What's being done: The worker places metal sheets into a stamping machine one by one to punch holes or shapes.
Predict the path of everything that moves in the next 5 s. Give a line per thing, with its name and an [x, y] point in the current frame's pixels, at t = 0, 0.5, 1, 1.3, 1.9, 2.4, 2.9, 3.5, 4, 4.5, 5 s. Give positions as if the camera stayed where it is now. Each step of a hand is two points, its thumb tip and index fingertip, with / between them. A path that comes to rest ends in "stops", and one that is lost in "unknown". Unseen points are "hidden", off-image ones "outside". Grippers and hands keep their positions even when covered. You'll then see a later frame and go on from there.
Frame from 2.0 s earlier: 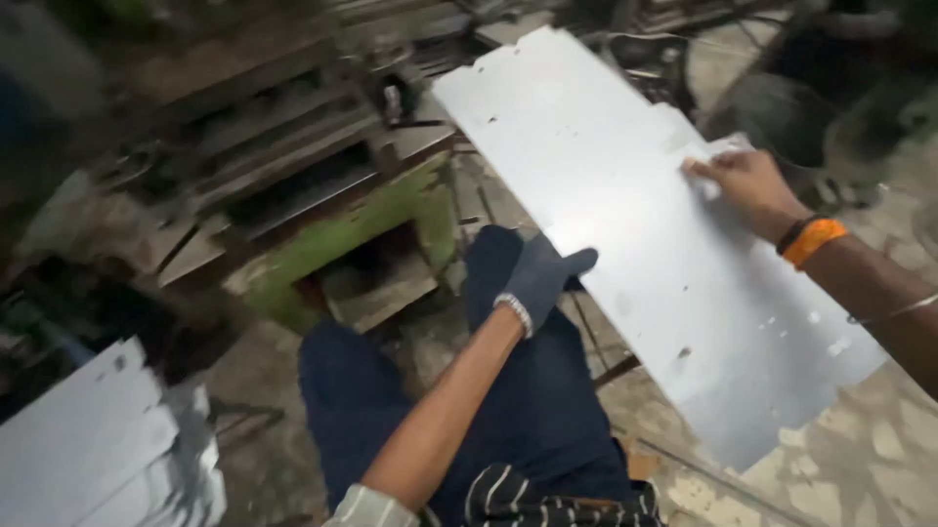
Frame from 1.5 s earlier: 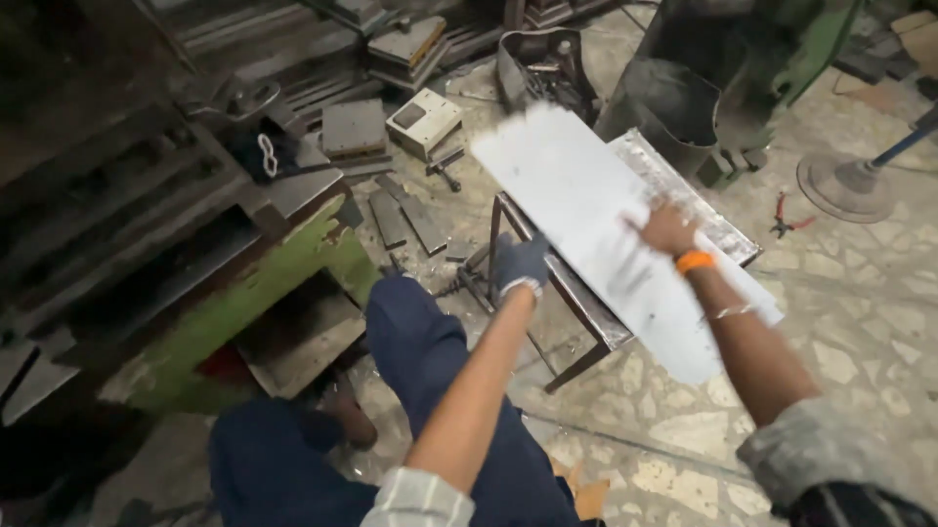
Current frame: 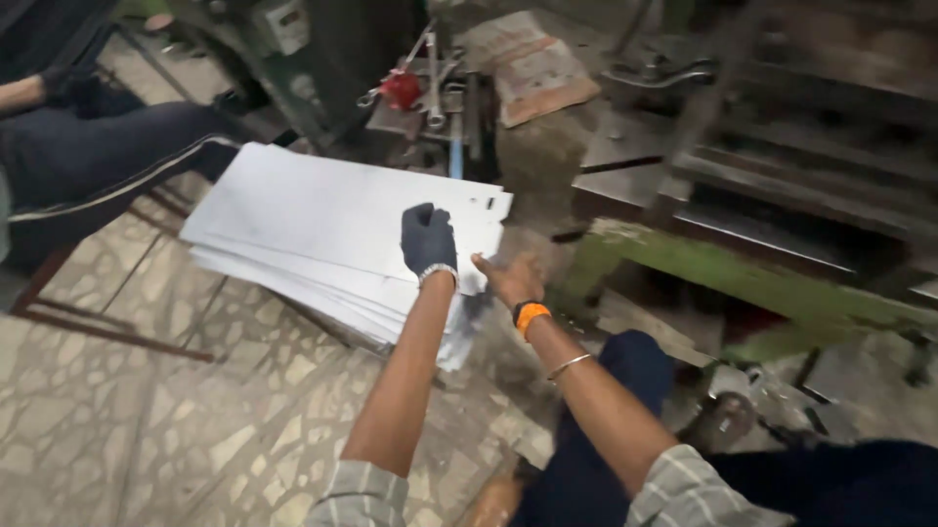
silver punched metal sheet: [342, 217] [331, 213] [448, 272] [621, 313] [835, 409] [821, 398] [821, 332] [808, 209] [781, 212] [802, 207] [796, 205]
left hand: [443, 211]/[433, 206] [382, 264]/[376, 275] [413, 270]/[402, 257] [519, 292]/[495, 239] [694, 391]/[662, 321] [699, 376]/[677, 312] [680, 278]/[672, 261] [728, 179]/[695, 177] [728, 174]/[686, 175] [740, 175]/[706, 174] [734, 173]/[693, 176]
right hand: [477, 255]/[526, 256] [478, 277]/[489, 282] [620, 255]/[593, 269] [684, 310]/[687, 276] [885, 458]/[874, 424] [889, 456]/[891, 416] [885, 396]/[898, 377] [869, 232]/[876, 221] [855, 233]/[864, 225] [865, 228]/[875, 221] [860, 225]/[869, 218]

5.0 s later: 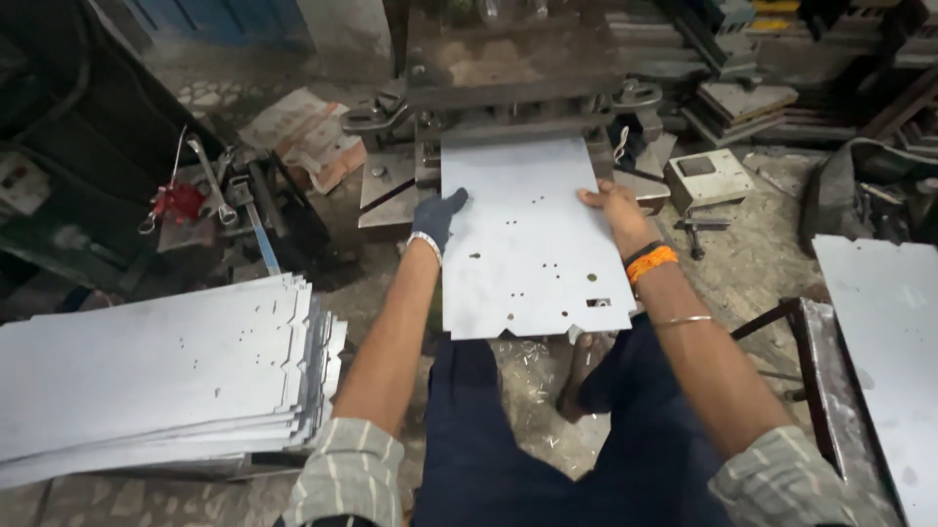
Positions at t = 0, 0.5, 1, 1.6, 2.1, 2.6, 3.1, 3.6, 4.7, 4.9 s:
silver punched metal sheet: [523, 202] [522, 201] [524, 198] [658, 364] outside outside [937, 406] stops
silver punched metal sheet: [144, 366] [144, 366] [144, 366] [144, 366] [144, 366] [144, 366] [144, 366] [144, 366] [162, 472] [237, 512]
left hand: [474, 192]/[452, 204] [476, 191]/[452, 204] [477, 184]/[452, 195] [578, 379]/[585, 375] outside [827, 396]/[815, 386] [665, 301]/[660, 296] [328, 354]/[328, 353] outside outside
right hand: [580, 194]/[585, 185] [584, 195]/[589, 185] [586, 192]/[592, 177] [753, 353]/[744, 326] outside [885, 427]/[925, 408] [807, 398]/[837, 389] [417, 405]/[415, 391] [315, 358]/[314, 370] [303, 385]/[290, 416]

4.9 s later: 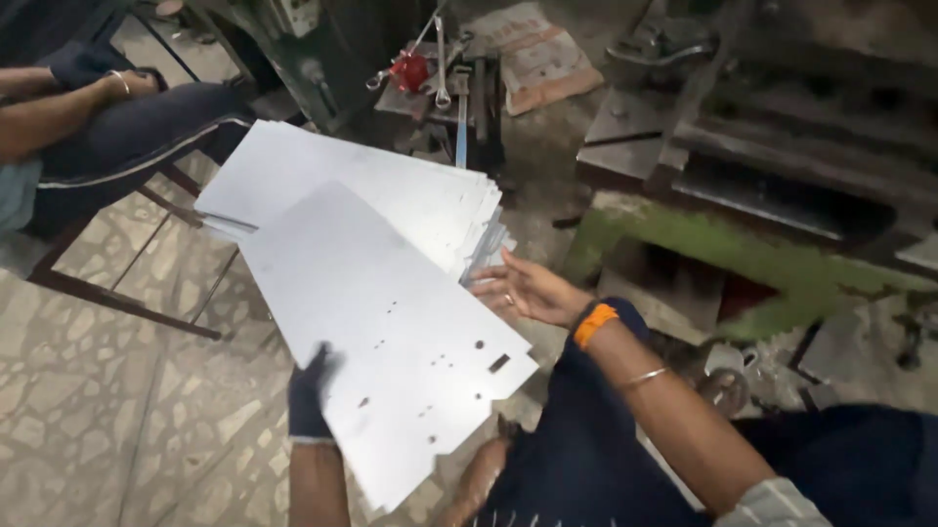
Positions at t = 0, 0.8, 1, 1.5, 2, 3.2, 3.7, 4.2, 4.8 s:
silver punched metal sheet: [378, 329] [750, 412] [771, 410] [790, 406] [770, 381] [769, 236] [770, 230] [777, 230] [781, 232]
left hand: [317, 357]/[326, 345] [654, 418]/[642, 366] [682, 415]/[659, 359] [699, 411]/[682, 360] [665, 349]/[645, 324] [731, 201]/[680, 189] [734, 194]/[690, 191] [735, 196]/[692, 188] [742, 195]/[686, 185]
right hand: [501, 253]/[471, 274] [849, 477]/[858, 439] [870, 478]/[869, 441] [891, 476]/[904, 443] [880, 459]/[890, 429] [872, 261]/[875, 255] stops

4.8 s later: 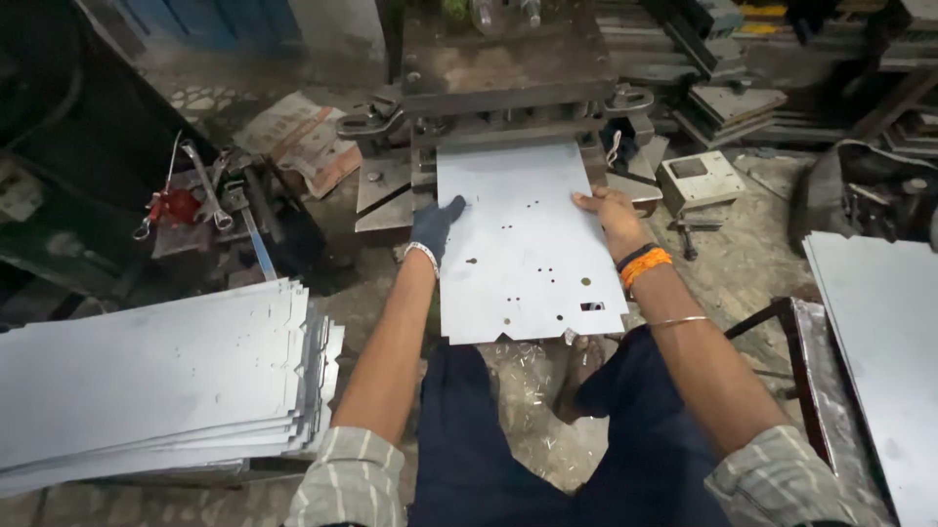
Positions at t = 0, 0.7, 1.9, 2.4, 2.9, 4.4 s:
silver punched metal sheet: [517, 208] [520, 204] [793, 435] outside outside hidden
silver punched metal sheet: [144, 373] [144, 373] [144, 373] hidden hidden [122, 455]
left hand: [472, 196]/[440, 203] [476, 194]/[450, 196] [687, 426]/[676, 384] outside [821, 364]/[793, 330] [228, 443]/[174, 456]
right hand: [575, 198]/[578, 191] [580, 195]/[587, 186] [898, 384]/[890, 404] outside [883, 445]/[928, 427] [321, 377]/[317, 358]

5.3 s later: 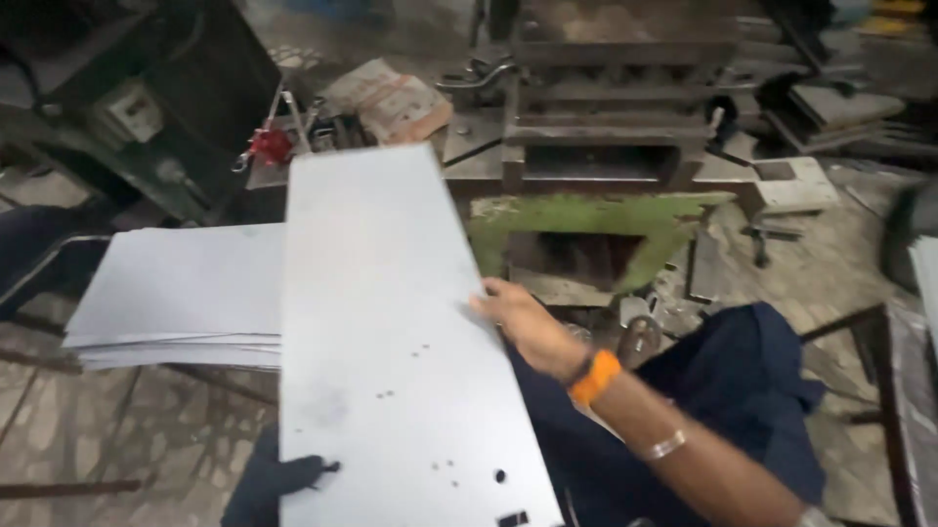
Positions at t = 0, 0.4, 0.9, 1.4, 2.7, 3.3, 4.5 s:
silver punched metal sheet: [393, 337] [595, 327] [647, 306] [632, 209] [622, 177] stops
left hand: [311, 465]/[315, 428] [506, 347]/[481, 301] [581, 331]/[554, 294] [558, 210]/[536, 194] [564, 170]/[532, 172] [561, 168]/[532, 172] [565, 168]/[539, 178]
right hand: [480, 300]/[467, 291] [673, 315]/[675, 282] [730, 308]/[731, 288] [694, 221]/[695, 194] [673, 176]/[678, 168] stops

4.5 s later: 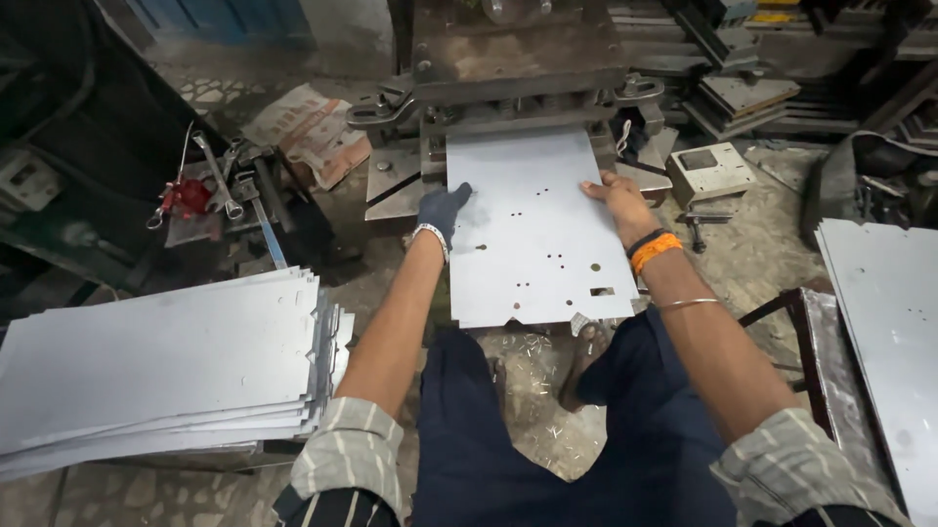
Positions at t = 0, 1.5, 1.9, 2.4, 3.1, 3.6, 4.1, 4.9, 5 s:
silver punched metal sheet: [528, 198] [706, 374] outside outside [812, 281] stops
silver punched metal sheet: [158, 351] [158, 351] [158, 351] [158, 351] [158, 351] [50, 453] [103, 472] [425, 493] [478, 470]
left hand: [479, 188]/[456, 199] [576, 335]/[582, 331] [853, 340]/[838, 339] [766, 332]/[761, 327] [482, 286]/[476, 277] [169, 404]/[154, 409] [222, 518]/[208, 519] [329, 457]/[307, 408] [385, 427]/[351, 381]
right hand: [581, 186]/[585, 176] [797, 364]/[790, 335] outside [815, 395]/[859, 370] [583, 315]/[577, 290] [250, 408]/[229, 370] [255, 505]/[245, 477] [503, 422]/[499, 374] [547, 425]/[544, 381]

